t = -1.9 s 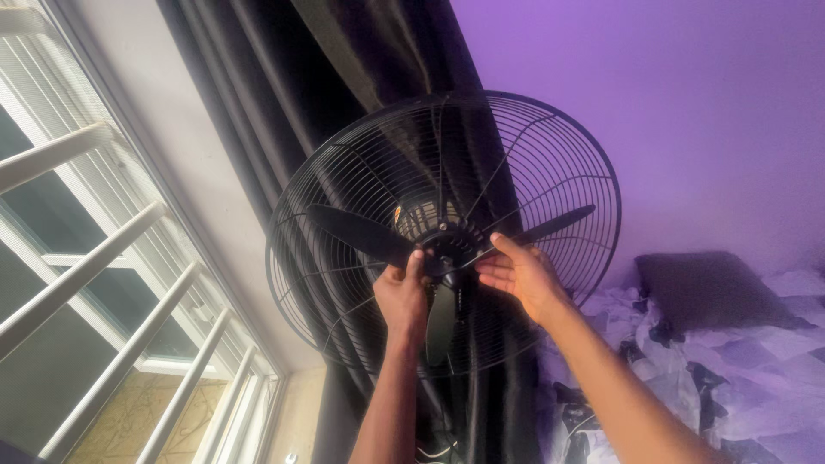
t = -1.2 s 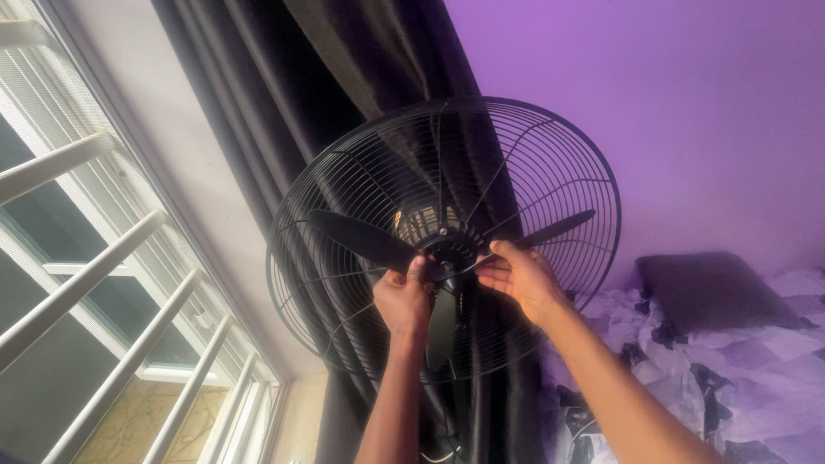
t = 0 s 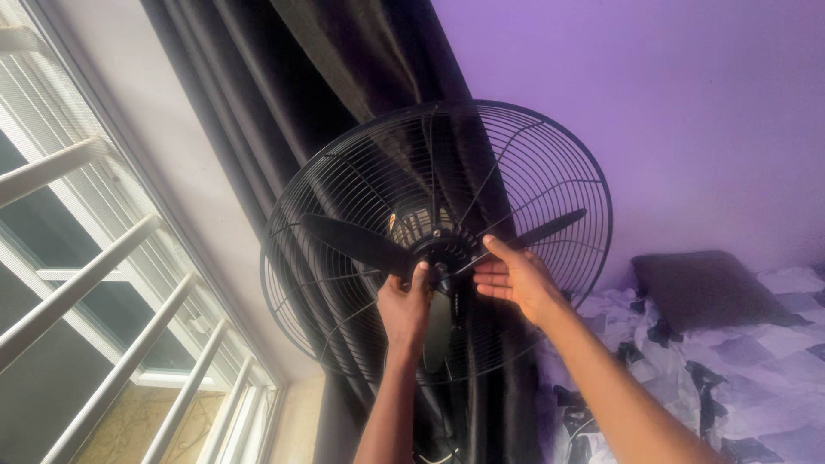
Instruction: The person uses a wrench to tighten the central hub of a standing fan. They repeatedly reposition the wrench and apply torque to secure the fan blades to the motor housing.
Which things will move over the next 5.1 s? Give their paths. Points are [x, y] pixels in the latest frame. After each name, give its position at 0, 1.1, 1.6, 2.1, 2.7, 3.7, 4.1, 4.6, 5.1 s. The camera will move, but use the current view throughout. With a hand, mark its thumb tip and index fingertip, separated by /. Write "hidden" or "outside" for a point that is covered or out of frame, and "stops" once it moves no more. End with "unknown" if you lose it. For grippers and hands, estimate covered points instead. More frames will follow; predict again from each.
silver open-ended wrench: [299, 447] [299, 447] [299, 447] [299, 447] [299, 447] [299, 447] [299, 447] [271, 411] outside
black three-blade fan propeller: [442, 276] [442, 277] [441, 277] [441, 277] [501, 259] stops
left hand: [422, 262]/[425, 274] [406, 257]/[404, 273] [405, 257]/[402, 265] [416, 260]/[394, 271] [445, 344]/[441, 340] [391, 396]/[390, 393] [355, 402]/[350, 394] [318, 463]/[309, 453] outside
right hand: [489, 239]/[480, 257] [498, 240]/[490, 251] [497, 236]/[492, 247] [508, 230]/[503, 259] [481, 326]/[450, 352] [403, 372]/[406, 385] [390, 388]/[395, 397] [423, 421]/[427, 427] outside

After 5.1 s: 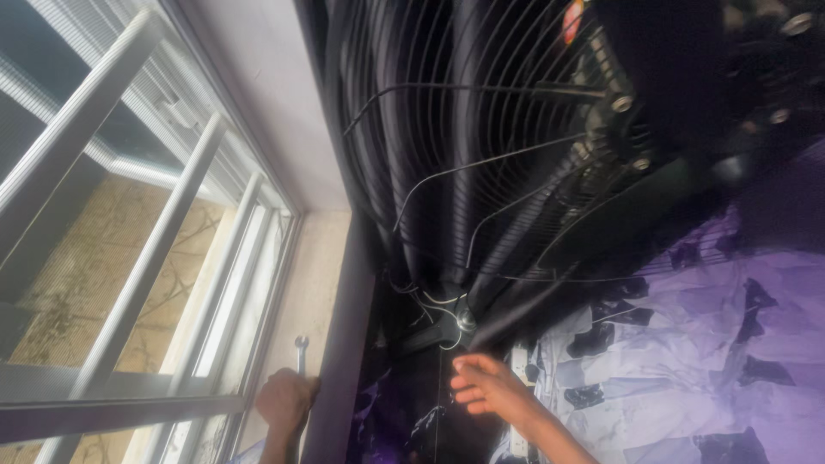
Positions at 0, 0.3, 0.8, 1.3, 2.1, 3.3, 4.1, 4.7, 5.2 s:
silver open-ended wrench: [300, 367] [285, 446] outside hidden hidden hidden hidden hidden hidden
black three-blade fan propeller: [728, 157] [728, 157] [728, 157] [728, 157] outside outside outside outside outside
left hand: [308, 381]/[296, 391] [329, 422]/[313, 432] [516, 384]/[497, 366] [672, 174]/[605, 139] [756, 126]/[713, 85] [776, 121]/[738, 82] [765, 124]/[747, 77] [782, 116]/[751, 76] [782, 114]/[755, 76]
right hand: [462, 361]/[459, 362] [475, 418]/[468, 412] [496, 364]/[473, 371] [799, 233]/[708, 244] [818, 185]/[724, 189] [802, 185]/[743, 152] outside outside outside/[823, 114]

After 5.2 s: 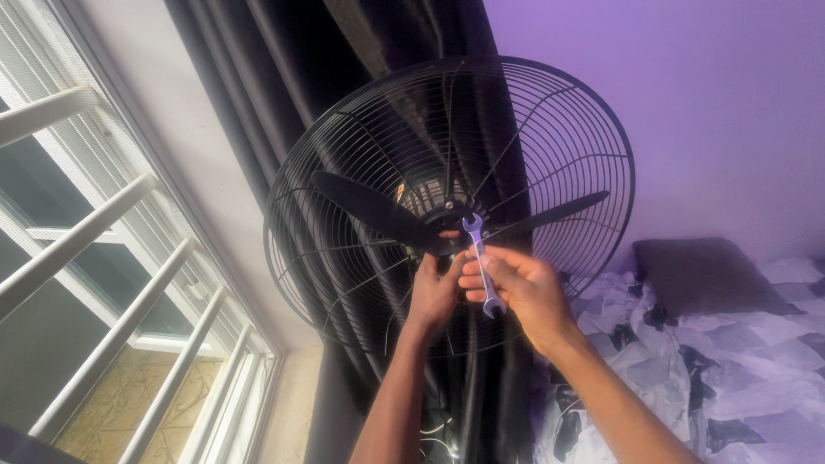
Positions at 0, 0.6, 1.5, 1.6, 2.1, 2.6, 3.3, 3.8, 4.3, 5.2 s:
silver open-ended wrench: [483, 266] [482, 267] [500, 223] [511, 229] [496, 262] [483, 275] [443, 272] [446, 276] [452, 277] [459, 266]
left hand: [465, 253]/[460, 235] [465, 255]/[459, 236] [467, 255]/[458, 236] [466, 255]/[457, 237] [467, 252]/[460, 235] [462, 251]/[456, 230] [460, 254]/[459, 236] [465, 263]/[457, 240] [466, 260]/[448, 243] [384, 222]/[410, 222]
right hand: [486, 256]/[471, 253] [486, 254]/[473, 250] [522, 243]/[491, 238] [511, 248]/[490, 244] [498, 263]/[477, 265] [484, 269]/[469, 276] [437, 259]/[424, 270] [440, 270]/[432, 281] [449, 268]/[441, 276] [454, 266]/[442, 261]

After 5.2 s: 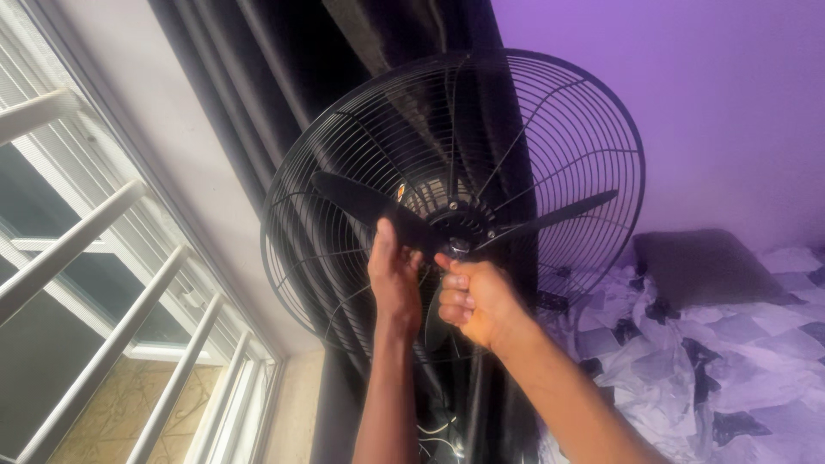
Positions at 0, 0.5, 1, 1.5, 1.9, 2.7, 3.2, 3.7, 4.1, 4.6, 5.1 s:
silver open-ended wrench: [458, 264] [457, 266] [496, 274] [495, 289] [484, 279] [440, 287] [488, 270] [495, 264] [455, 299] [438, 281] [504, 268]
left hand: [379, 222]/[406, 220] [331, 245]/[402, 233] [348, 220]/[417, 221] [334, 250]/[404, 241] [334, 246]/[403, 237] [337, 239]/[408, 228] [337, 237]/[408, 224] [340, 234]/[412, 224] stops
right hand: [452, 264]/[440, 260] [457, 264]/[443, 277] [493, 266]/[495, 290] [493, 281]/[476, 276] [488, 298]/[476, 283] [442, 281]/[444, 276] [484, 269]/[479, 270] [507, 266]/[488, 279] [456, 284]/[440, 292] [429, 270]/[423, 280] [491, 254]/[479, 269]

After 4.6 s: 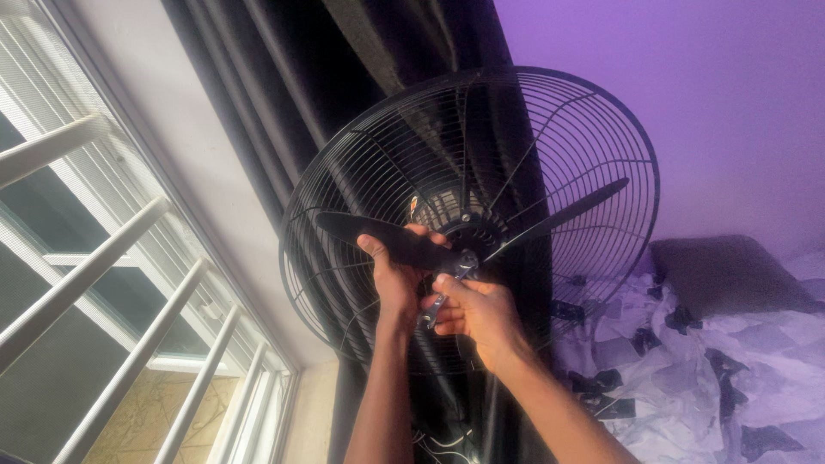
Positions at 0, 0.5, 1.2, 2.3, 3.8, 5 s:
silver open-ended wrench: [450, 289] [516, 276] [461, 299] [487, 310] [476, 298] [519, 300]
right hand: [442, 278]/[435, 288] [503, 262]/[490, 278] [457, 283]/[453, 289] [484, 289]/[460, 302] [471, 280]/[453, 296] [515, 277]/[509, 305]

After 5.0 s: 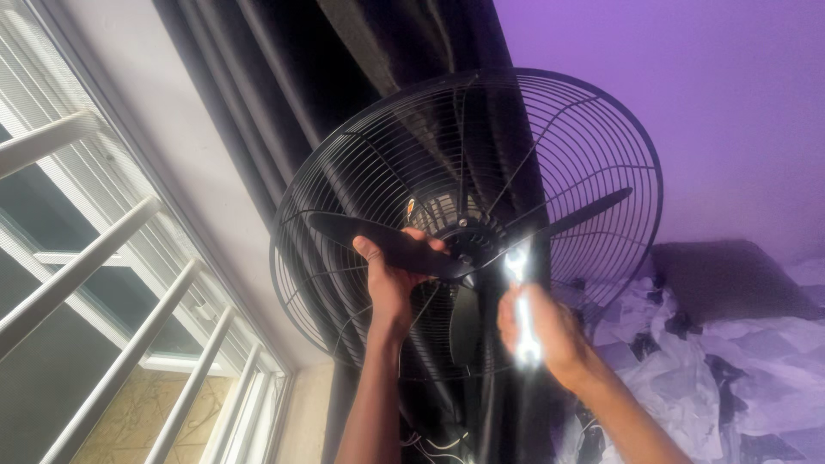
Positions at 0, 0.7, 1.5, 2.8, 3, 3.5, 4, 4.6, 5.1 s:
silver open-ended wrench: [522, 305] [458, 303] [534, 267] [467, 301] [503, 282] [490, 316] [496, 293] [484, 294] [473, 300]
left hand: [353, 241]/[420, 235] [351, 240]/[418, 235] [351, 238]/[421, 235] [352, 237]/[420, 234] [354, 235]/[422, 232] [352, 237]/[420, 233] [352, 236]/[420, 229] [448, 268]/[443, 250] [441, 267]/[447, 254]
right hand: [519, 281]/[513, 310] [453, 284]/[446, 315] [532, 265]/[511, 268] [463, 275]/[446, 282] [500, 267]/[484, 286] [487, 288]/[463, 308] [483, 268]/[461, 283] [491, 302]/[487, 279] [474, 291]/[467, 280]

